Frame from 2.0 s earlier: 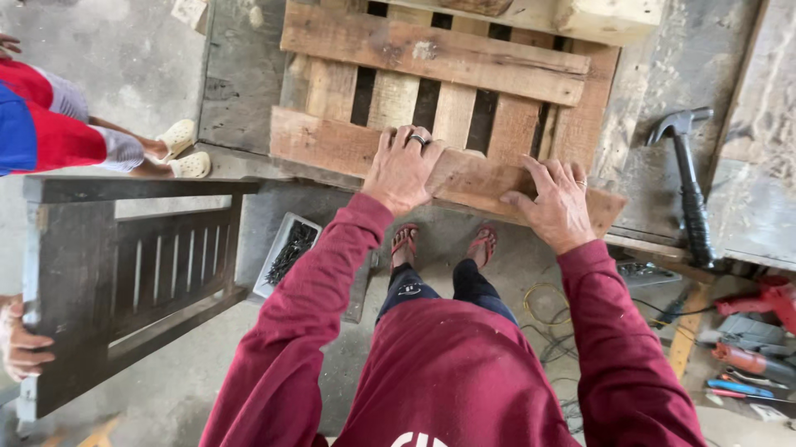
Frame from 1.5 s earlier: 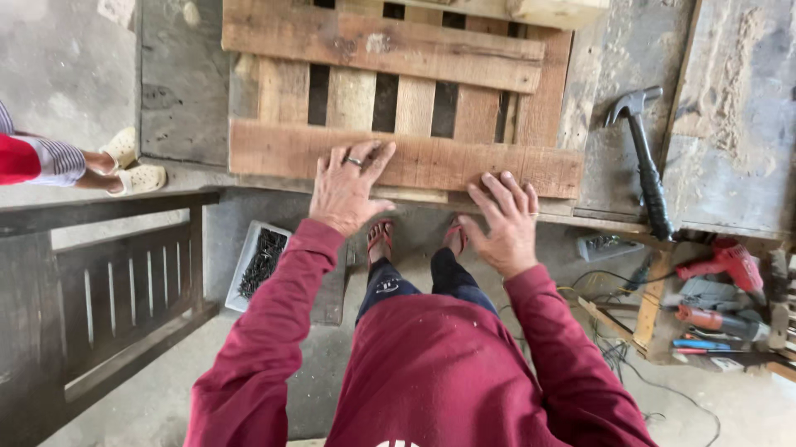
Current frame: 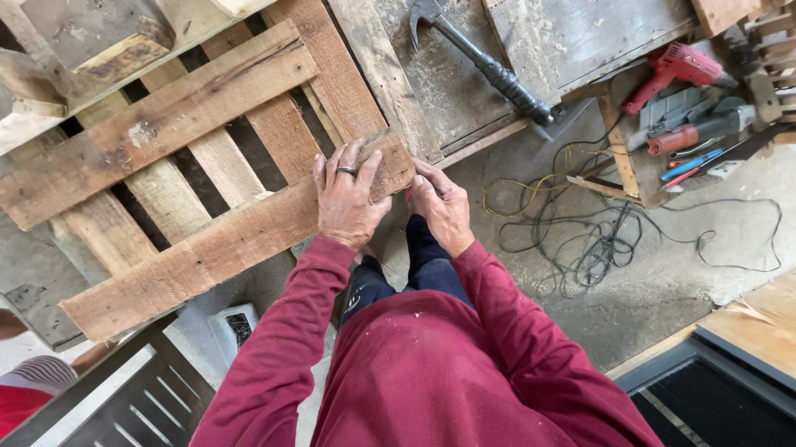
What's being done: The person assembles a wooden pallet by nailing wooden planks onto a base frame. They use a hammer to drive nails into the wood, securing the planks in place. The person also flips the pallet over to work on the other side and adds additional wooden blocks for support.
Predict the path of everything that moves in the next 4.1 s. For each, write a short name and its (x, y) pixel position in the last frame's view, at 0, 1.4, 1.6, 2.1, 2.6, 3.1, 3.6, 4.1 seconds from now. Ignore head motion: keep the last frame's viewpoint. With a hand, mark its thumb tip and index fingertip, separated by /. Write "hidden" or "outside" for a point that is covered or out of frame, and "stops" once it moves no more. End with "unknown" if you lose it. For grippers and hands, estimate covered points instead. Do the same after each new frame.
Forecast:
reddish-brown wooden plank: (244, 238) (247, 233) (288, 233) stops
handful of dark nails: hidden hidden hidden hidden hidden (229, 400) (223, 426) (219, 427)
left hand: (388, 202)/(377, 153) (389, 198)/(372, 143) (397, 212)/(372, 150) (262, 364)/(254, 354) (247, 411)/(245, 411) (225, 418)/(228, 413) (222, 428)/(223, 412) (209, 446)/(215, 434)
right hand: (417, 180)/(413, 160) (422, 179)/(419, 151) (426, 195)/(417, 180) (291, 347)/(283, 338) (224, 388)/(218, 394) (234, 398)/(224, 399) (213, 435)/(202, 438) (213, 420)/(214, 417)

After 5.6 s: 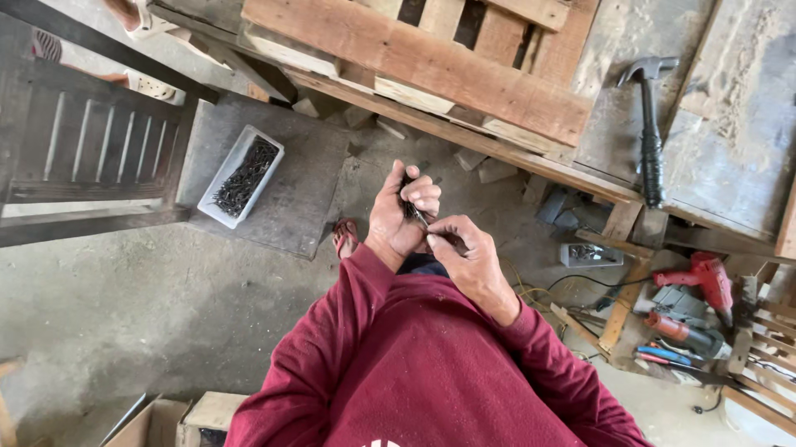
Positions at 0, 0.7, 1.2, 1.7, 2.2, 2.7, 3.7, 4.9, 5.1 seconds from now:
reddish-brown wooden plank: (417, 65) (417, 65) (417, 65) (399, 62) (395, 45) (393, 47) (408, 32) (482, 53) (505, 42)
claw hammer with black grip: (649, 124) (649, 124) (649, 124) (649, 124) (649, 124) (649, 124) (649, 124) (649, 124) (633, 118)
handful of dark nails: (410, 202) (447, 150) (388, 106) (237, 71) hidden hidden (420, 79) (569, 89) (575, 92)
left hand: (396, 161)/(407, 176) (445, 114)/(462, 115) (394, 71)/(398, 90) (246, 46)/(230, 54) (243, 3)/(241, 8) (232, 16)/(233, 15) (426, 60)/(431, 67) (588, 93)/(582, 92) (590, 96)/(588, 91)
right hand: (433, 238)/(433, 231) (485, 164)/(486, 152) (489, 90)/(488, 83) (418, 33)/(419, 26) (435, 28)/(435, 19) (431, 27)/(433, 21) (448, 68)/(446, 65) (564, 144)/(566, 140) (619, 145)/(644, 131)

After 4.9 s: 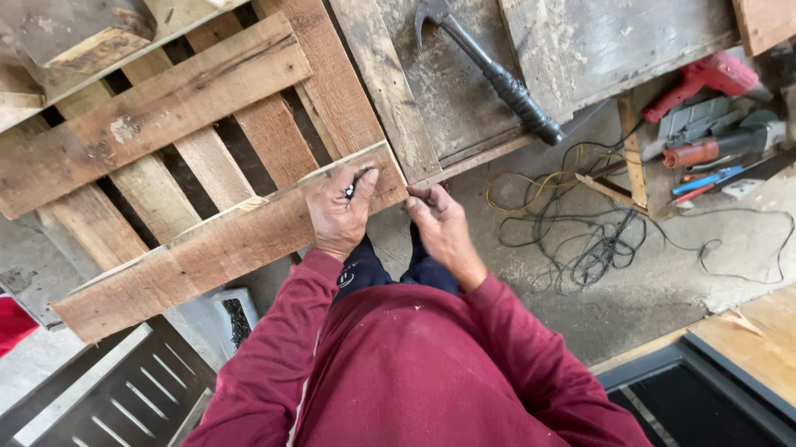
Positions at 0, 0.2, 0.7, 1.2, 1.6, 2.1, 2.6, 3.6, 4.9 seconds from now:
reddish-brown wooden plank: (236, 246) (238, 243) (217, 258) (199, 262) (196, 268) (179, 265) (192, 266) (199, 263) (206, 271)
claw hammer with black grip: (483, 68) (481, 60) (485, 128) (454, 214) (459, 215) (567, 186) (594, 191) (496, 157) (425, 246)
handful of dark nails: (352, 189) (362, 188) (360, 187) (367, 183) (345, 186) (316, 180) (309, 177) (303, 179) (308, 224)
left hand: (376, 174)/(372, 169) (381, 176)/(376, 166) (375, 171)/(372, 165) (383, 176)/(380, 165) (350, 167)/(346, 141) (315, 158)/(307, 145) (312, 157)/(308, 153) (306, 171)/(310, 159) (335, 219)/(331, 208)
right hand: (410, 200)/(412, 187) (483, 120)/(497, 91) (485, 177)/(490, 178) (463, 269)/(469, 269) (462, 268)/(469, 270) (512, 264)/(495, 255) (525, 294)/(514, 272) (484, 246)/(479, 252) (417, 294)/(425, 295)

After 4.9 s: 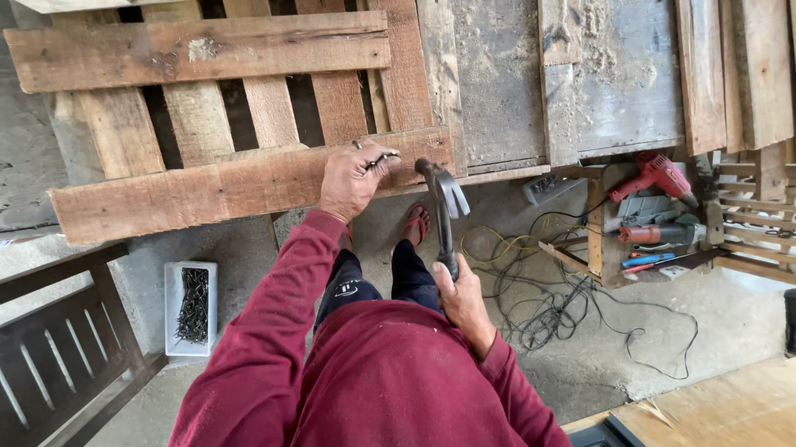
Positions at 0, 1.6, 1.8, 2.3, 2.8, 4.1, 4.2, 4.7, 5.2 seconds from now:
claw hammer with black grip: (445, 230) (645, 285) (657, 365) (488, 237) (338, 198) (231, 176) (238, 181) (185, 175) (197, 163)
handful of dark nails: (373, 163) (331, 123) (330, 110) (323, 153) (218, 238) (103, 226) (112, 228) (125, 223) (86, 240)
left hand: (401, 163)/(398, 155) (342, 107)/(340, 108) (340, 107)/(338, 110) (318, 120)/(321, 125) (187, 214)/(206, 218) (95, 205)/(79, 206) (100, 206)/(81, 205) (115, 202)/(93, 203) (64, 221)/(80, 215)
right hand: (436, 265)/(440, 271) (555, 285)/(517, 262) (461, 275)/(450, 268) (437, 273)/(438, 258) (362, 229)/(378, 217) (251, 215)/(279, 209) (251, 213)/(281, 205) (200, 211)/(227, 196) (232, 190)/(258, 191)

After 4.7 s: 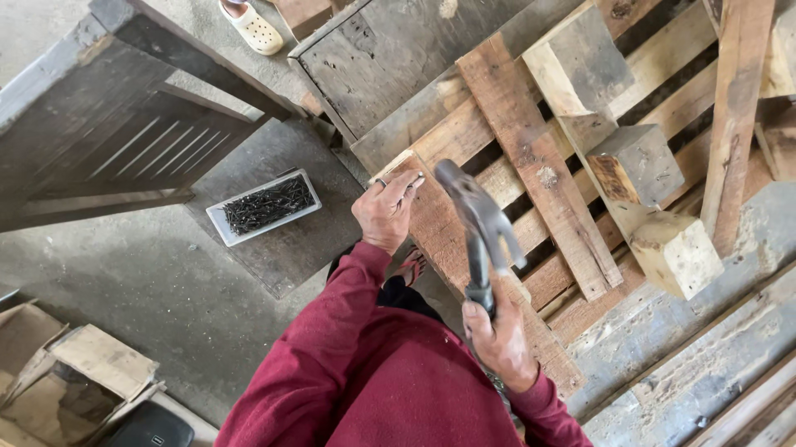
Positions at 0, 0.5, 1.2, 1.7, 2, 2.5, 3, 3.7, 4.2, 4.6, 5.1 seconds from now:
claw hammer with black grip: (479, 258) (491, 263) (483, 264) (499, 264) (520, 259) (662, 337) (712, 346) (543, 265) (468, 266) (471, 256) (438, 261)
handful of dark nails: (400, 200) (359, 156) hidden hidden hidden hidden hidden (351, 143) (350, 169) (354, 177) (358, 192)
left hand: (415, 183)/(413, 170) (379, 142)/(382, 142) (404, 123)/(397, 133) (399, 130)/(394, 134) (375, 128)/(372, 140) (354, 133)/(353, 142) (346, 135)/(338, 143) (351, 135)/(349, 139) (344, 143)/(357, 141) (352, 149)/(356, 150) (368, 161)/(374, 166)
right hand: (467, 302)/(467, 288) (490, 314)/(486, 319) (487, 306)/(482, 312) (515, 291)/(492, 313) (509, 331)/(494, 313) (614, 391)/(574, 331) (611, 346)/(564, 325) (496, 304)/(490, 278) (468, 310)/(469, 306) (462, 300)/(460, 299) (414, 301)/(412, 310)

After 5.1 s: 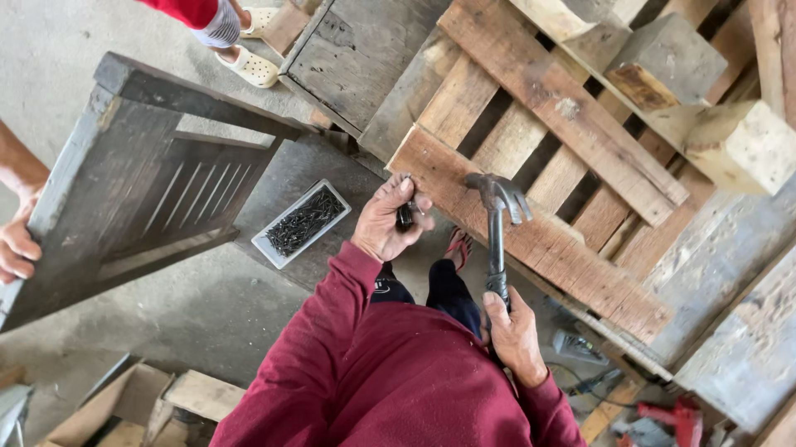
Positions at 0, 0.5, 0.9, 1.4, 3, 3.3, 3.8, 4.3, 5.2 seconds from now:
reddish-brown wooden plank: (527, 233) (527, 233) (527, 233) (527, 233) (506, 231) (508, 224) (509, 232) stops
claw hammer with black grip: (495, 248) (468, 255) (481, 272) (467, 266) (460, 270) outside (632, 353) (516, 288) (552, 328)
handful of dark nails: (404, 214) (400, 205) (395, 191) (418, 176) (419, 110) (422, 112) (418, 106) (450, 220) (535, 254)
left hand: (404, 182)/(411, 185) (418, 178)/(417, 181) (419, 165)/(427, 169) (444, 183)/(444, 171) (436, 98)/(429, 102) (443, 100)/(444, 95) (427, 93)/(438, 89) (469, 199)/(471, 201) (559, 258)/(559, 248)
right hand: (486, 294)/(486, 302) (452, 299)/(453, 304) (451, 311)/(454, 311) (446, 305)/(450, 309) (464, 315)/(462, 311) outside/(611, 371) (517, 356)/(516, 331) (491, 328)/(483, 332) (533, 370)/(528, 372)

